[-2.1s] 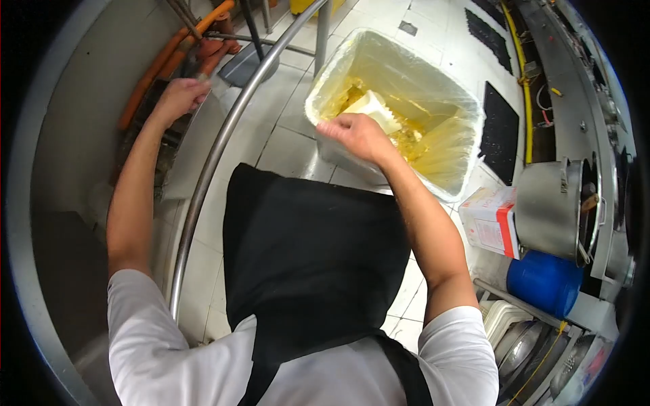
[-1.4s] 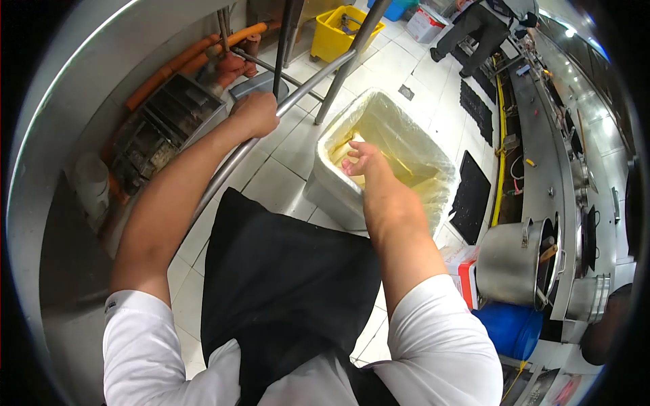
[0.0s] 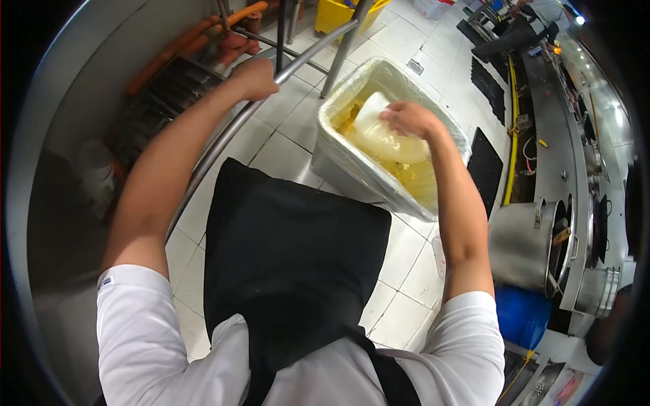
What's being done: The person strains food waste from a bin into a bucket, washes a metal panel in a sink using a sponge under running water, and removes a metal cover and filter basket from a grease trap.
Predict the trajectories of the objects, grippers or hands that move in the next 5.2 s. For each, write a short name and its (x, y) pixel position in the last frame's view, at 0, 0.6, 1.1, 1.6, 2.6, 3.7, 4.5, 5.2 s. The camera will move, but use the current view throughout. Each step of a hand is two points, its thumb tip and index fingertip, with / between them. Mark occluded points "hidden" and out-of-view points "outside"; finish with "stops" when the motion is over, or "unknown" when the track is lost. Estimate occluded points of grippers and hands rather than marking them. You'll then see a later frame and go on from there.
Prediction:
translucent cut plastic jug: (390, 132) (253, 51) (212, 94) (232, 147) hidden hidden hidden hidden
left hand: (273, 88)/(261, 84) (263, 25)/(258, 26) (212, 94)/(203, 95) (230, 152)/(227, 152) (189, 112)/(188, 110) (162, 124)/(155, 132) (153, 115)/(143, 127) (146, 107)/(135, 117)
right hand: (385, 113)/(389, 119) (268, 3)/outside (323, 88)/(343, 75) (330, 149)/(336, 139) (334, 148)/(340, 138) stops

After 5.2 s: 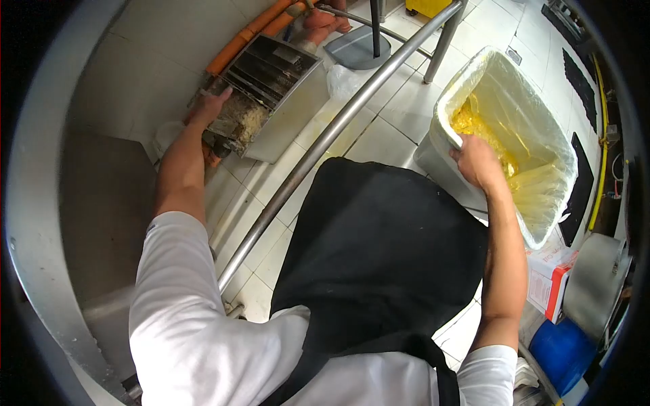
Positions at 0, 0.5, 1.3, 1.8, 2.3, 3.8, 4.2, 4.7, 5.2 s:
perforated metal filter basket: (236, 117) (234, 120) (227, 121) (227, 114) (224, 113) (213, 104) (236, 75) (239, 77) (240, 79)
left hand: (230, 90)/(218, 99) (227, 86)/(209, 105) (221, 82)/(204, 107) (220, 75)/(202, 98) (215, 73)/(198, 90) (187, 39)/(167, 66) (222, 20)/(205, 38) (210, 34)/(205, 41) (215, 39)/(209, 39)

